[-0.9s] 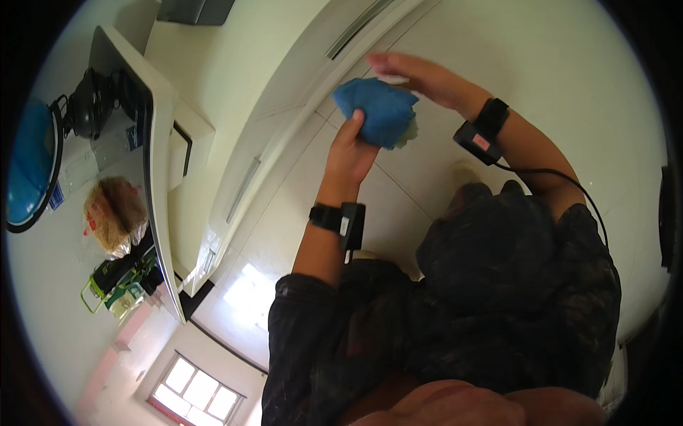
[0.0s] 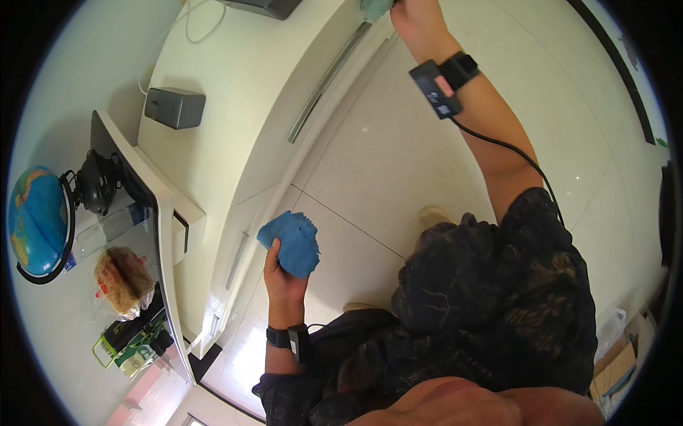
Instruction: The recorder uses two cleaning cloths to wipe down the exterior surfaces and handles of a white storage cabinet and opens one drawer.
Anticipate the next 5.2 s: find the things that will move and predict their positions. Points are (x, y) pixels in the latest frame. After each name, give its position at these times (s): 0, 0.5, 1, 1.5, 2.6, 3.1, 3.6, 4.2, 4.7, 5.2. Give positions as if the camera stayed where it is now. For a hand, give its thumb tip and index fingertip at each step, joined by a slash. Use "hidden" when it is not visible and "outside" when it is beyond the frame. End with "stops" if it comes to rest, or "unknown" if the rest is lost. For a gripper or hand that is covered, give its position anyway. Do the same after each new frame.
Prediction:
blue cleaning cloth: (292, 242) (284, 271) (285, 274) (283, 286) (288, 280) (279, 291) (271, 283) (285, 295) (209, 287) (130, 319)
green cleaning cloth: (376, 9) (383, 23) (335, 96) (393, 37) (381, 40) (347, 63) (381, 64) (335, 108) (286, 181) (124, 232)
left hand: (275, 240)/(288, 221) (259, 280)/(275, 251) (268, 286)/(275, 260) (270, 297)/(272, 267) (277, 292)/(280, 267) (269, 301)/(274, 278) (262, 294)/(270, 270) (275, 308)/(288, 287) (198, 295)/(214, 275) (123, 321)/(132, 304)
right hand: outside (392, 3)/outside (328, 97)/(344, 80) (403, 26)/(409, 17) (399, 20)/(392, 8) (359, 57)/(357, 37) (390, 63)/(389, 54) (342, 110)/(334, 104) (286, 167)/(282, 167) (113, 213)/(117, 216)

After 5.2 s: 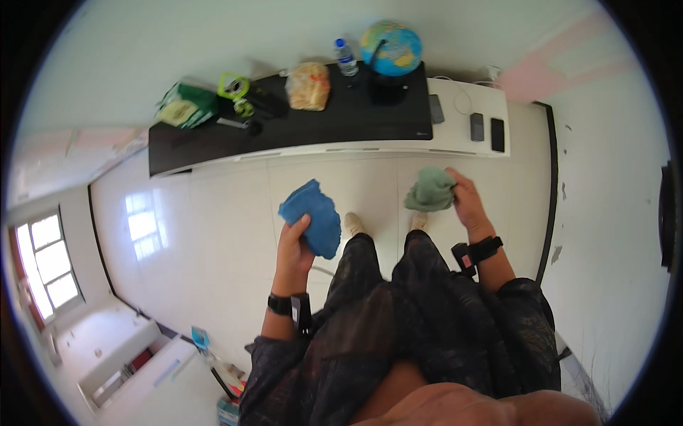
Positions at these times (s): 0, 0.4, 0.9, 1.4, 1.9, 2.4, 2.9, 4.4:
blue cleaning cloth: (314, 217) (274, 280) (232, 291) (233, 272) (254, 271) (256, 272) (248, 263) (248, 269)
green cleaning cloth: (430, 190) (416, 216) (348, 227) (330, 244) (275, 217) (256, 225) (259, 219) (255, 219)
left hand: (309, 216)/(313, 197) (255, 281)/(263, 258) (214, 289)/(224, 274) (218, 275)/(224, 261) (233, 253)/(238, 237) (250, 246)/(254, 234) (244, 245)/(240, 238) (237, 245)/(239, 242)
right hand: (452, 188)/(439, 177) (423, 218)/(419, 200) (352, 229)/(358, 221) (326, 220)/(318, 205) (271, 205)/(261, 196) (263, 201)/(251, 206) (271, 192)/(266, 190) (260, 191)/(253, 180)

